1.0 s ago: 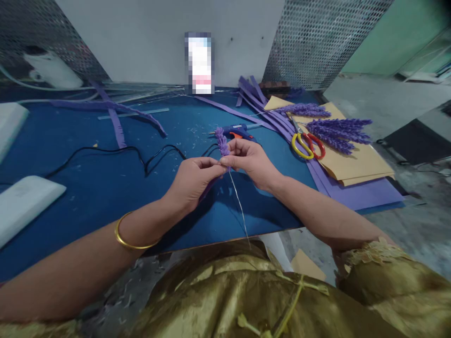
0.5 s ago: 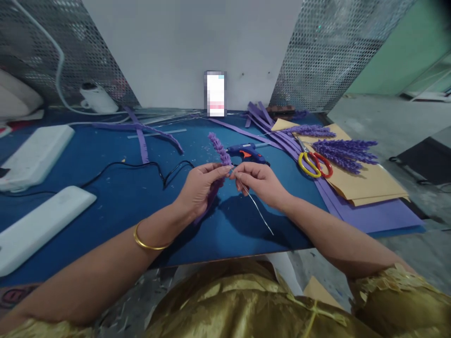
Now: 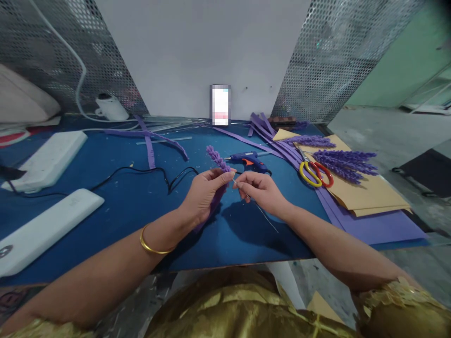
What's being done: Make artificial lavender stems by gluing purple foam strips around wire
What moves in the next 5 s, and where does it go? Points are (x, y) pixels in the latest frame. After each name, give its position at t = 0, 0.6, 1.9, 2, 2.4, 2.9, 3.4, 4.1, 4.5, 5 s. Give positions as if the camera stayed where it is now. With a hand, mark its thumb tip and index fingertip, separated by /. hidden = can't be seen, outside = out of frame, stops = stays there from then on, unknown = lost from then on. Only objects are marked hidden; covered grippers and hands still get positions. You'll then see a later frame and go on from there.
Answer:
purple foam lavender stem on wire with trailing strip: (223, 167) (220, 170) (223, 165) (224, 165) (224, 164) (221, 163) (219, 166) (220, 166) (226, 157) (225, 155)
left hand: (239, 174)/(235, 171) (234, 170)/(231, 172) (240, 176)/(238, 173) (239, 175)/(237, 172) (236, 169)/(236, 171) (237, 170)/(226, 171) (234, 169)/(227, 172) (224, 158)/(223, 162) (212, 150)/(211, 157) (218, 153)/(217, 168)
right hand: (237, 187)/(235, 190) (237, 187)/(235, 191) (239, 182)/(237, 188) (240, 182)/(238, 187) (239, 180)/(238, 186) (237, 184)/(236, 188) (237, 184)/(236, 189) (237, 184)/(235, 187) (241, 176)/(241, 180) (241, 176)/(241, 181)

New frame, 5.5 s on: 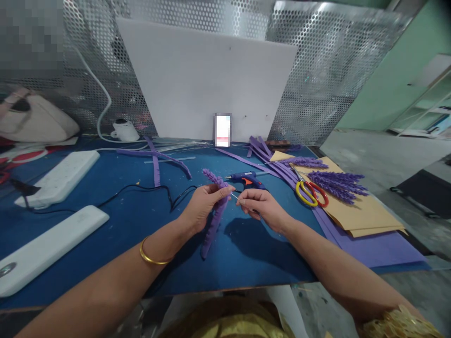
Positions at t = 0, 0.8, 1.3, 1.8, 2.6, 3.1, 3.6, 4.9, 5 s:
purple foam lavender stem on wire with trailing strip: (221, 185) (223, 190) (214, 180) (211, 178) stops
blue hot glue gun with orange trigger: (248, 179) (250, 180) (268, 169) (255, 185) (245, 195) (245, 195) (245, 195) (241, 204) (243, 204)
left hand: (235, 188)/(234, 191) (239, 192)/(235, 197) (225, 178)/(226, 184) (218, 176)/(219, 179) (219, 175)/(220, 178) (220, 176)/(220, 178) (220, 176)/(220, 178) (219, 174)/(216, 177) (218, 173)/(216, 177)
right hand: (238, 202)/(237, 207) (255, 182)/(258, 188) (259, 172)/(259, 175) (249, 194)/(250, 194) (240, 201)/(248, 202) (240, 202)/(251, 203) (239, 203)/(251, 203) (237, 213)/(248, 210) (238, 213)/(249, 211)

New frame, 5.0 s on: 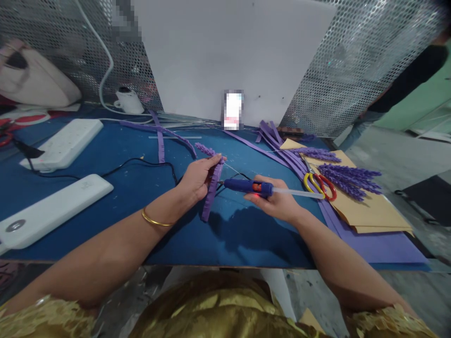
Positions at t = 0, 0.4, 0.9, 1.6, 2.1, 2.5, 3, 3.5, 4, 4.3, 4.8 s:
purple foam lavender stem on wire with trailing strip: (216, 156) (215, 156) (238, 184) (236, 203) stops
blue hot glue gun with orange trigger: (250, 188) (274, 159) (266, 164) (252, 177) (247, 185) (245, 188) (244, 190) (244, 188) (247, 190) stops
left hand: (226, 154)/(223, 158) (224, 154)/(222, 158) (250, 191)/(239, 200) (230, 158)/(232, 158) (238, 165)/(242, 164) (235, 165)/(235, 172) (240, 170)/(233, 179) (243, 153)/(240, 162) (239, 184)/(239, 187) (241, 184)/(242, 185) (238, 179)/(239, 185)
right hand: (243, 197)/(255, 196) (273, 163)/(264, 172) (257, 171)/(260, 173) (258, 179)/(253, 170) (255, 182)/(247, 178) (252, 185)/(244, 181) stops

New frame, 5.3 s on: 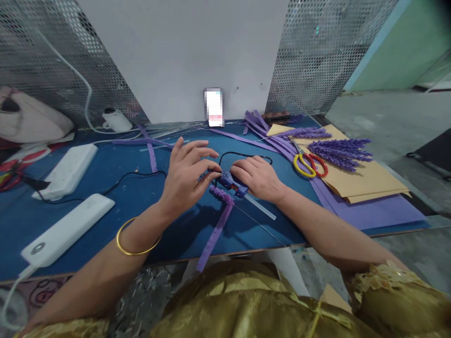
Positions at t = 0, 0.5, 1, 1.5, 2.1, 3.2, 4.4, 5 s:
left hand: (217, 171)/(219, 173) (218, 174)/(218, 179) (210, 167)/(210, 172) (217, 175)/(216, 177) (214, 177)/(214, 180) (216, 174)/(215, 176) (216, 174)/(220, 180) (219, 177)/(223, 183)

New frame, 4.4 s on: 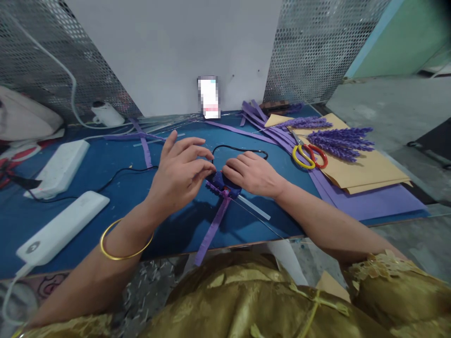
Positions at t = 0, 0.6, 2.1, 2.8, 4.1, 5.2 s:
purple foam lavender stem on wire with trailing strip: (221, 192) (221, 192) (221, 192) (221, 192) (220, 191) (229, 159)
blue hot glue gun with orange trigger: (225, 181) (227, 181) (224, 167) (254, 141) (251, 146) (251, 146)
left hand: (211, 168)/(215, 174) (214, 171)/(218, 177) (207, 164)/(210, 169) (205, 165)/(199, 170) (169, 289)/(168, 289) (233, 167)/(232, 179)
right hand: (226, 174)/(225, 172) (227, 174)/(227, 171) (234, 162)/(229, 163) (247, 144)/(248, 143) (220, 190)/(229, 191) (228, 161)/(236, 165)

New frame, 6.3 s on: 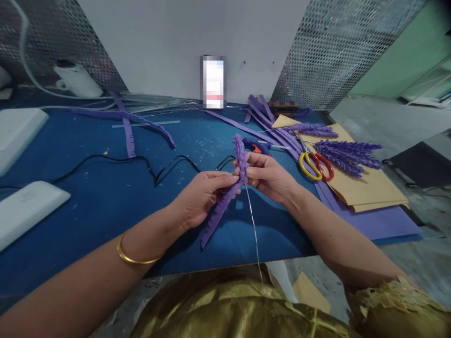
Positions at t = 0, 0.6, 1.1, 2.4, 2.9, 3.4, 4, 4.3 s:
left hand: (242, 179)/(241, 182) (244, 184)/(240, 192) (244, 181)/(242, 189) (245, 182)/(239, 187) (239, 175)/(237, 181) (241, 184)/(237, 192) (245, 184)/(244, 188) (247, 187)/(242, 189)
right hand: (243, 171)/(236, 163) (242, 177)/(246, 171) (237, 177)/(241, 169) (239, 172)/(239, 167) (243, 173)/(241, 165) (242, 177)/(245, 172) (235, 177)/(246, 174) (235, 178)/(245, 174)

